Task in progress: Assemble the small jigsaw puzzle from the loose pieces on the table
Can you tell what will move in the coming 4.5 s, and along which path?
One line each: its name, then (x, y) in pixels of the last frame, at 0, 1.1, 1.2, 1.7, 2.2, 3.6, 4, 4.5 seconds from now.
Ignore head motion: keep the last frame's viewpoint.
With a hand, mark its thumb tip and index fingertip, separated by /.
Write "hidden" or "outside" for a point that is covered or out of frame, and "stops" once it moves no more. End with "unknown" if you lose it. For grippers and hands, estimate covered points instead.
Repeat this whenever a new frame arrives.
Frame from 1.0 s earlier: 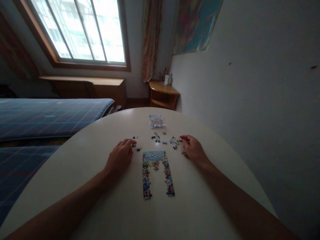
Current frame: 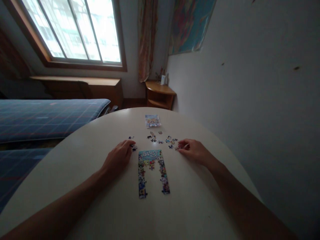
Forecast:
light multicolored puzzle piece: hidden hidden hidden (170, 138) (171, 139) (156, 157) stops
left hand: (130, 147)/(135, 144) (131, 148)/(135, 145) (131, 148)/(135, 145) (131, 148)/(135, 146) (134, 151)/(138, 148) (146, 173)/(154, 168) stops
right hand: (179, 150)/(178, 144) (180, 145)/(180, 147) (180, 145)/(180, 147) (186, 144)/(187, 146) (174, 144)/(170, 139) (158, 157)/(156, 155) (159, 160)/(154, 158) (158, 161)/(154, 160)

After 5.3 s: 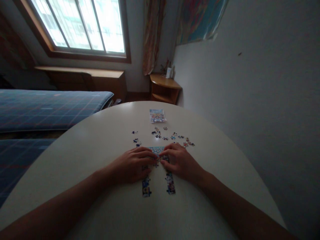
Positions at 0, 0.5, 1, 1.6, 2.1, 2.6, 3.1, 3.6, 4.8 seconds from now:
left hand: (150, 170)/(159, 164) (150, 170)/(159, 165) (154, 172)/(164, 161) (154, 172)/(164, 162) (154, 172)/(163, 161) (149, 172)/(158, 157) (149, 172)/(156, 156) (144, 152)/(148, 147) (133, 146)/(137, 138)
right hand: (162, 162)/(159, 157) (167, 157)/(161, 154) (168, 157)/(162, 154) (166, 157)/(163, 154) (166, 157)/(163, 156) (166, 174)/(160, 150) (166, 173)/(160, 150) (176, 146)/(172, 137) (181, 141)/(179, 138)

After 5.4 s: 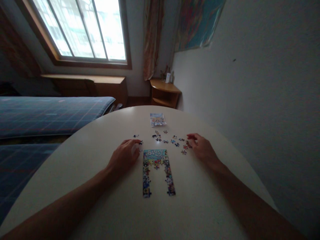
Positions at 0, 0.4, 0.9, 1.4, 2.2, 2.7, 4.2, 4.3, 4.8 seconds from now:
left hand: (136, 149)/(140, 142) (139, 149)/(141, 146) (137, 148)/(139, 146) (137, 147)/(138, 145) (139, 149)/(141, 146) (146, 163)/(152, 154) stops
right hand: (191, 139)/(187, 136) (192, 144)/(190, 143) (191, 148)/(192, 147) (190, 148)/(191, 148) (190, 145)/(187, 145) (186, 148)/(185, 148) (164, 144)/(159, 138) (163, 142)/(159, 138) (163, 143)/(162, 142)

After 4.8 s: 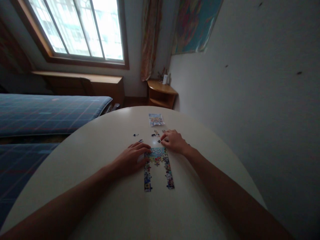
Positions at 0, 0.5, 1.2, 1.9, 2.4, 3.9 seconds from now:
dark blue and white puzzle piece: (159, 141) (160, 142) (158, 144) (158, 157) (158, 161) (158, 165)
left hand: (148, 159)/(152, 154) (148, 159)/(152, 154) (148, 158)/(152, 153) (155, 160)/(156, 158) (155, 162)/(157, 160) (155, 166)/(156, 167)
right hand: (162, 141)/(161, 141) (163, 143)/(162, 142) (161, 146)/(159, 143) (159, 157)/(158, 156) (163, 153)/(160, 152) (162, 168)/(162, 167)

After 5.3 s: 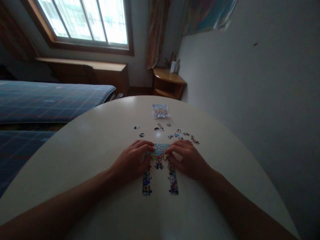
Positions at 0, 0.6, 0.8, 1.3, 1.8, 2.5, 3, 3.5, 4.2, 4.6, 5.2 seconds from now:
reddish patterned puzzle piece: (190, 143) (190, 143) (190, 143) (190, 143) (192, 142) (163, 154) (160, 160) (157, 158) (157, 158) (157, 159) (153, 165)
left hand: (148, 156)/(155, 152) (155, 164)/(158, 150) (154, 164)/(157, 149) (148, 153)/(154, 147) (148, 153)/(154, 147) (149, 157)/(156, 151) (158, 164)/(158, 161) (153, 167)/(155, 161) (152, 167)/(154, 163) (153, 167)/(156, 161) (152, 167)/(160, 155)
right hand: (170, 155)/(166, 155) (161, 162)/(161, 161) (178, 146)/(175, 145) (192, 142)/(191, 140) (192, 144)/(191, 142) (167, 153)/(164, 152) (160, 160)/(161, 160) (163, 160)/(160, 158) (162, 163)/(158, 163) (163, 164)/(158, 163) (160, 170)/(155, 168)

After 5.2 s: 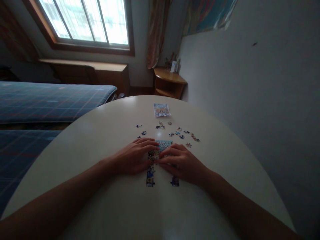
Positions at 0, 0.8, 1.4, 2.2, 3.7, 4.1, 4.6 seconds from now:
left hand: (154, 163)/(161, 151) (153, 163)/(161, 153) (152, 168)/(160, 154) (150, 167)/(159, 154) (140, 137)/(142, 137) (137, 138)/(141, 129) (139, 138)/(144, 134)
right hand: (162, 166)/(157, 164) (161, 167)/(157, 167) (162, 170)/(157, 166) (161, 172)/(156, 165) (192, 138)/(192, 138) (197, 138)/(197, 140) (195, 136)/(194, 137)

